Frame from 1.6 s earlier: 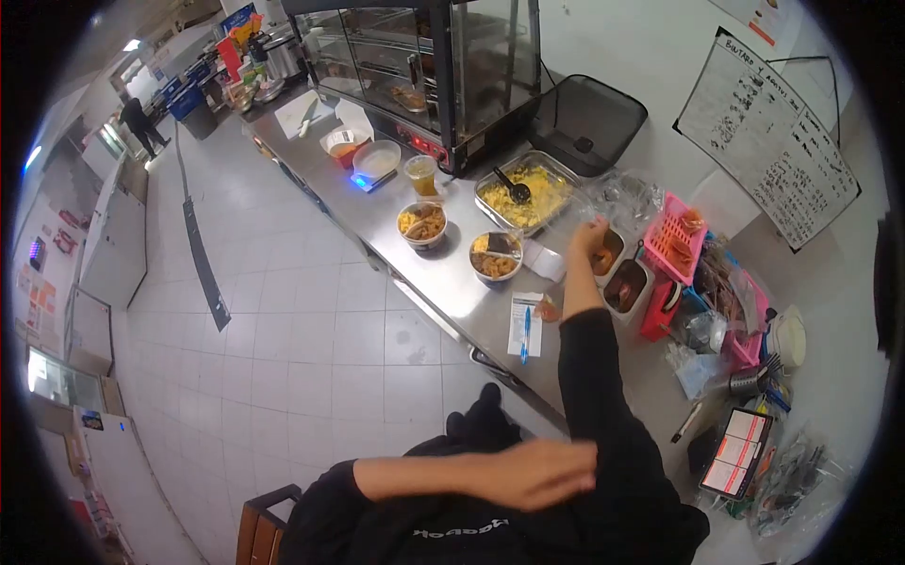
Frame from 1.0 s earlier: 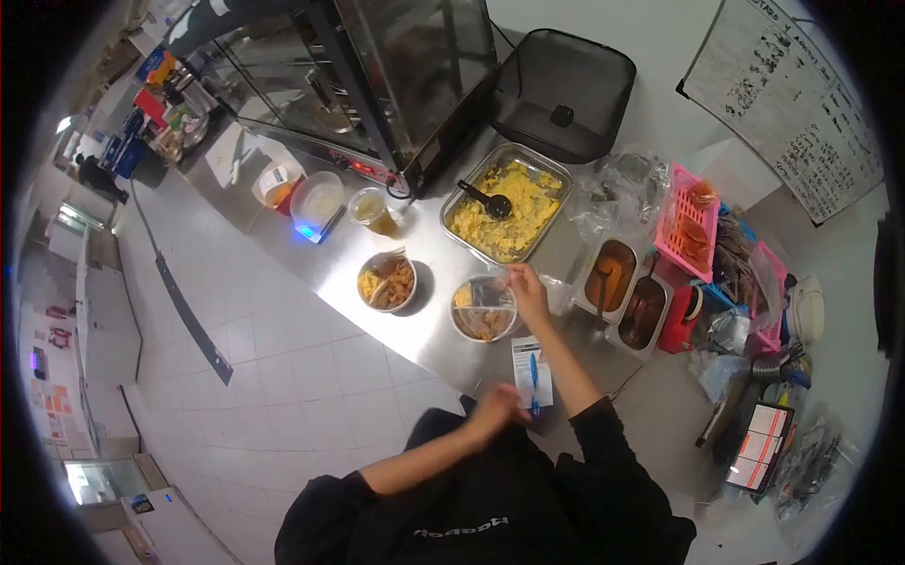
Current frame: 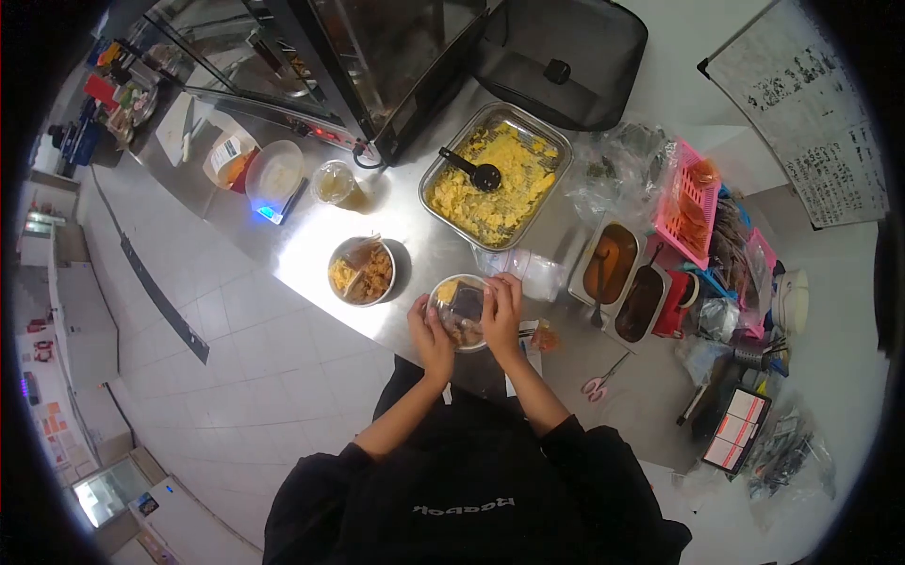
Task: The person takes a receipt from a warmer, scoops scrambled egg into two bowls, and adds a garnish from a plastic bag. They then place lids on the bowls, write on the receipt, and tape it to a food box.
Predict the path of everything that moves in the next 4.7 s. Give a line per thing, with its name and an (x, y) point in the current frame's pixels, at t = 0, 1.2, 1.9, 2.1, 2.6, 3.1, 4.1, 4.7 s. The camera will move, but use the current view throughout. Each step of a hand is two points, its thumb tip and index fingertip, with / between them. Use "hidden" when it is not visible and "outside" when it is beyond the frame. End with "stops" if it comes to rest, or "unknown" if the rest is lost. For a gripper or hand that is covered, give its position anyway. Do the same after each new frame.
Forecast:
paper bowl of egg and chicken: (462, 312) (464, 310) (459, 310) (457, 311) (452, 314) (455, 320) (470, 333) (463, 329)
clear plastic lid: (462, 311) (464, 308) (460, 309) (457, 311) (452, 313) (457, 319) (472, 332) (464, 330)
left hand: (431, 310)/(427, 297) (431, 299)/(431, 294) (448, 274)/(452, 277) (449, 278)/(451, 281) (445, 278)/(445, 283) (444, 292)/(441, 292) (482, 305)/(477, 290) outside
right hand: (490, 289)/(488, 278) (490, 284)/(486, 278) (490, 287)/(489, 286) (492, 296)/(490, 295) (490, 307)/(491, 302) (488, 300)/(488, 302) (691, 335)/(698, 334) (687, 348)/(681, 344)

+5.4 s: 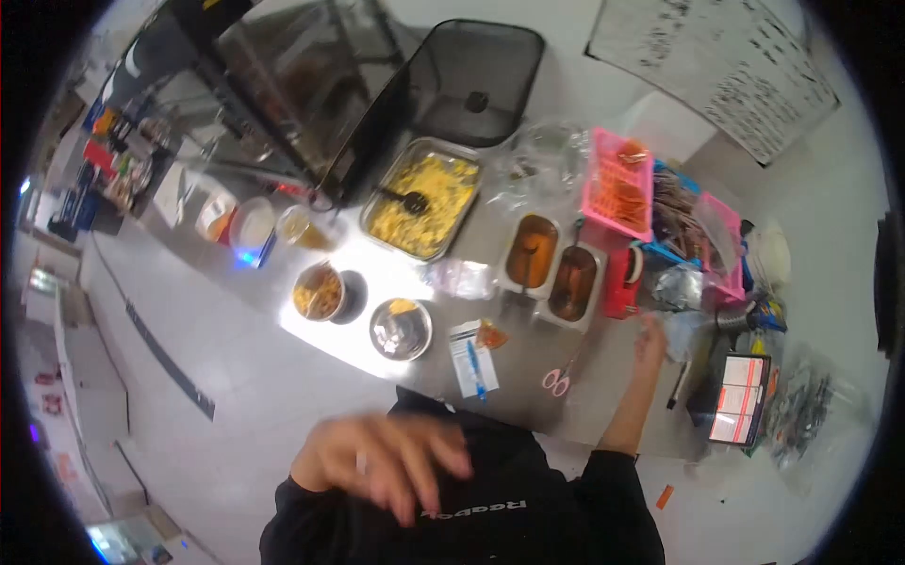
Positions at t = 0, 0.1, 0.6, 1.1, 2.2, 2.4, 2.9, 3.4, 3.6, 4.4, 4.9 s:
paper bowl of egg and chicken: (400, 329) (400, 329) (402, 325) (401, 326) (410, 295) stops
clear plastic lid: (400, 329) (400, 329) (402, 325) (401, 326) (410, 294) stops
clear plastic lid: hidden hidden hidden hidden (348, 300) (322, 273) (304, 286) (303, 289) (306, 290) (320, 289) (334, 287)
left hand: (403, 465)/(429, 466) (402, 360)/(407, 345) (417, 358)/(419, 344) (431, 346)/(423, 341) (281, 295)/(286, 294) (271, 283)/(277, 285) (293, 286)/(292, 283) (294, 279)/(297, 285) (296, 279)/(299, 286) (305, 274)/(303, 265) (341, 281)/(324, 258)
right hand: (644, 315)/(639, 316) (616, 316)/(606, 317) (431, 350)/(431, 352) (444, 352)/(451, 346) (375, 282)/(374, 286) (345, 258)/(347, 258) (324, 268)/(329, 267) (328, 278)/(332, 276) (332, 278)/(335, 278) (373, 271)/(380, 263) (632, 298)/(632, 300)

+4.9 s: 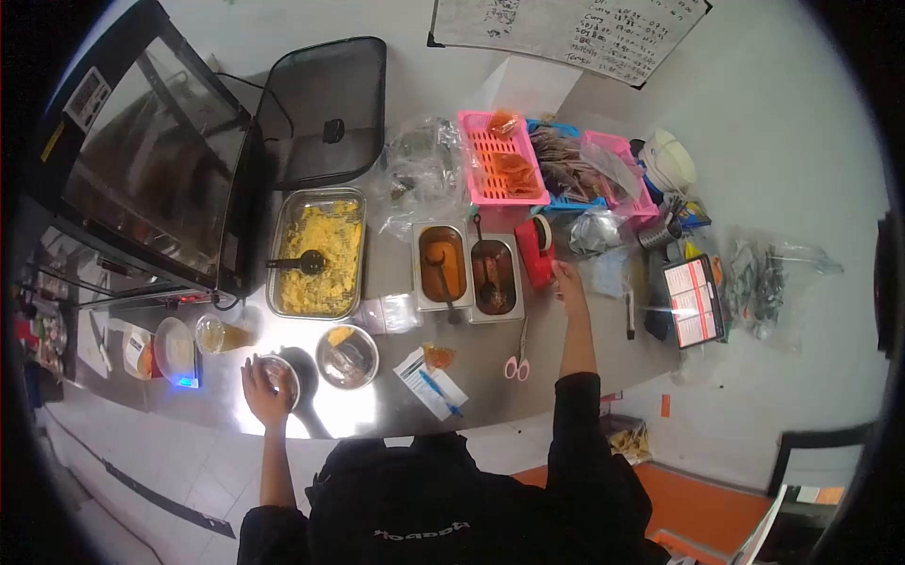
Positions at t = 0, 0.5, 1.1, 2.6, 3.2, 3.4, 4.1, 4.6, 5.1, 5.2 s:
printed paper receipt: (430, 384) (430, 384) (430, 384) (436, 385) (438, 382) (427, 382) (368, 355) (341, 357) stops
left hand: (279, 373)/(253, 358) (258, 374)/(247, 368) (256, 404)/(242, 394) (429, 395)/(406, 365) (428, 389)/(417, 377) (419, 384)/(412, 382) (370, 374)/(353, 350) (339, 370)/(327, 339) (330, 385)/(320, 343) (330, 384)/(321, 342)
right hand: (553, 263)/(553, 264) (552, 290)/(549, 296) (297, 415)/(295, 414) (551, 262)/(550, 262) (556, 281)/(555, 286) (558, 262)/(561, 259) (553, 294)/(563, 284) (358, 350)/(358, 326) (347, 356)/(352, 353) (335, 362)/(341, 360)

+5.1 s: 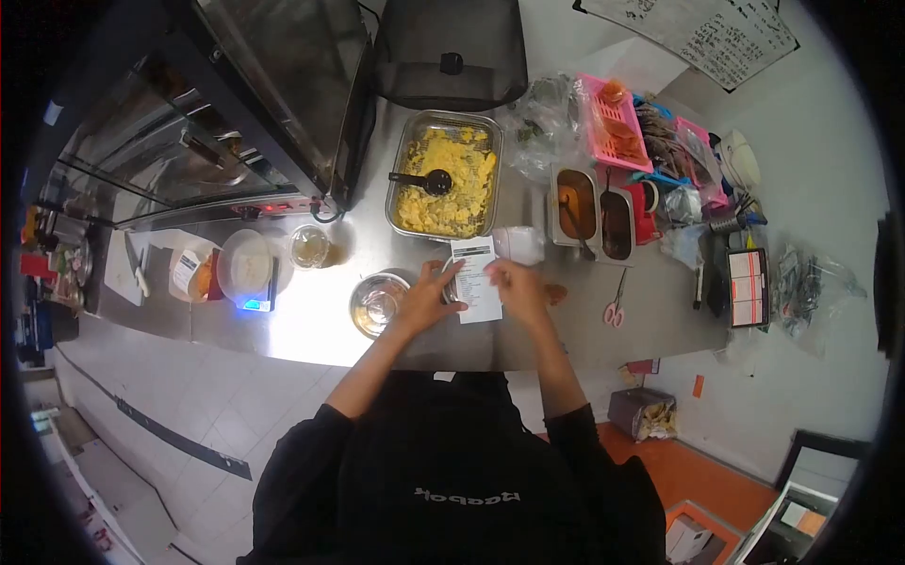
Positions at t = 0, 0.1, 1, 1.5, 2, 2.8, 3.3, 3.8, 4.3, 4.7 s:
paper bowl of egg and chicken: (461, 287) (461, 287) (443, 295) (380, 310) (487, 294) (545, 290) stops
paper bowl of egg and chicken: (379, 305) (379, 305) (379, 305) (379, 305) (488, 302) (535, 291) stops
clear plastic lid: (461, 284) (461, 284) (441, 292) (375, 309) (486, 294) (553, 289) stops
printed paper receipt: (477, 280) (475, 279) (438, 288) (365, 308) (488, 292) (562, 287) stops
printed paper receipt: (185, 268) (185, 268) (185, 268) (185, 268) (185, 268) (185, 268) (182, 269) (178, 274) (182, 330) (232, 336)
blue pen: (552, 330) (552, 330) (552, 330) (552, 330) (543, 316) (486, 301) (493, 318) stops
paper food box with chicken and rice: (197, 274) (197, 274) (197, 274) (197, 274) (197, 274) (197, 274) (197, 274) (194, 278) (213, 346) (333, 351)
left hand: (463, 308)/(459, 262) (462, 307)/(459, 261) (407, 290)/(409, 270) (343, 310)/(332, 296) (456, 289)/(457, 281) (388, 321)/(388, 314) (178, 285)/(170, 280) (174, 272)/(167, 267) (175, 332)/(174, 319) (227, 331)/(232, 302)
right hand: (490, 278)/(493, 276) (469, 285)/(472, 283) (477, 284)/(472, 273) (406, 301)/(415, 286) (538, 313)/(551, 303) (481, 309)/(486, 296) (263, 339)/(262, 332) (212, 268)/(224, 263) (246, 329)/(250, 331) (385, 365)/(391, 359)

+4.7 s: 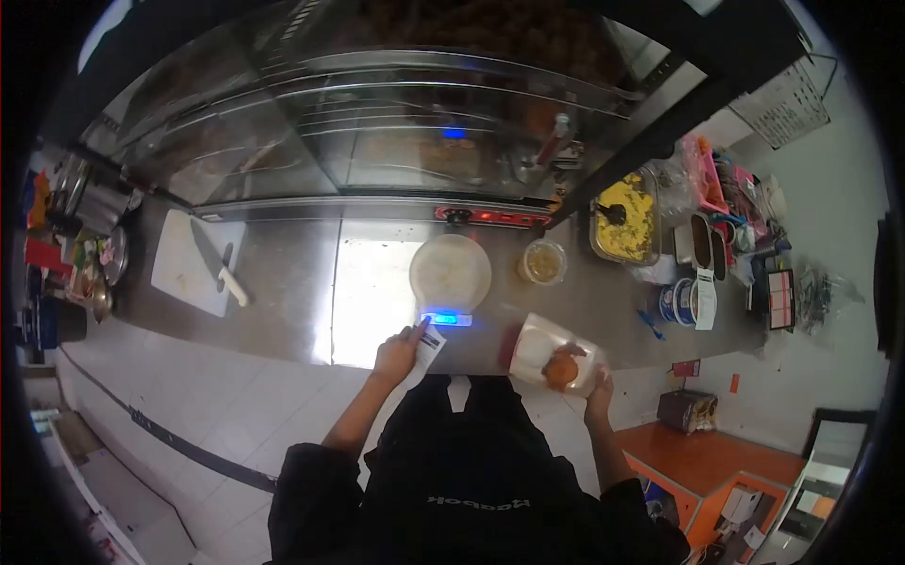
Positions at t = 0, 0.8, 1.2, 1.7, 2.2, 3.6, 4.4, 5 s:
printed paper receipt: (421, 356) (669, 235) (726, 186) (733, 249) (735, 292) (778, 205) (809, 294) (765, 341)
paper food box with chicken and rice: (556, 360) (581, 320) stops
left hand: (408, 350)/(424, 317) (640, 249)/(629, 226) (721, 230)/(707, 175) (729, 312)/(725, 232) (719, 355)/(728, 271) (775, 237)/(767, 185) (802, 321)/(809, 271) (754, 350)/(749, 325)
right hand: (603, 367)/(595, 362) (663, 175)/(665, 173) (674, 174)/(672, 170) (645, 309)/(638, 275) (590, 307)/(595, 275) (762, 240)/(753, 242) (798, 332)/(793, 336) (805, 336)/(804, 333)

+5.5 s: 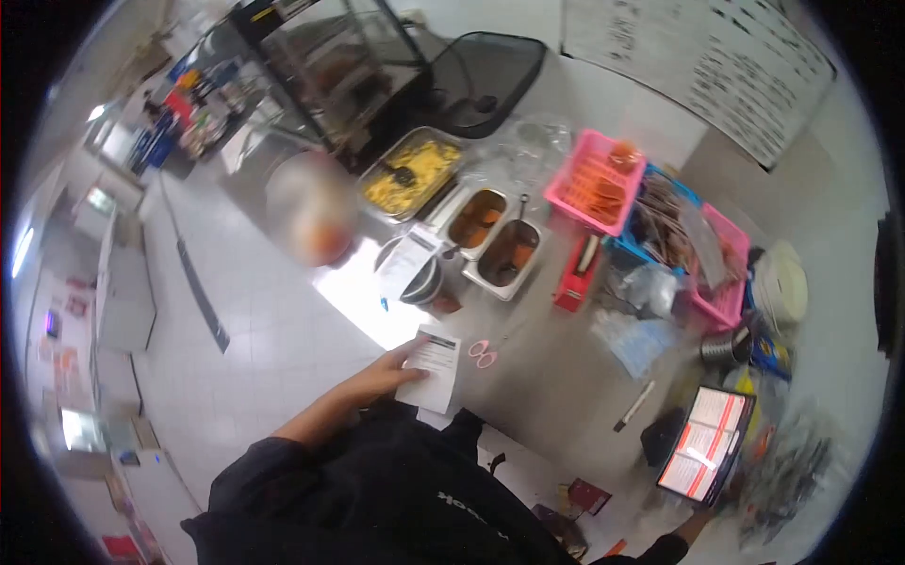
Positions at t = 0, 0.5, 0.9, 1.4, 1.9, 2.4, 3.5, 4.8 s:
printed paper receipt: (430, 369) (422, 351) (361, 350) (276, 254) (358, 264) stops
blue pen: (383, 301) (383, 301) (383, 301) (384, 271) (358, 297) (367, 292) (386, 299) (372, 302)
orange sauce sachet: hidden hidden (469, 362) (293, 219) stops
left hand: (426, 376)/(429, 339) (420, 352)/(432, 324) (385, 338)/(401, 315) (288, 224)/(283, 226) (352, 264)/(358, 252) (350, 279)/(356, 242) (344, 289)/(354, 241) (342, 292)/(353, 241)
right hand: (710, 475)/(721, 471) (735, 485)/(737, 485) (539, 390)/(542, 382) (363, 271)/(363, 258) (338, 261)/(342, 250) (347, 264)/(351, 260) (359, 271)/(363, 269) (354, 278)/(355, 267)

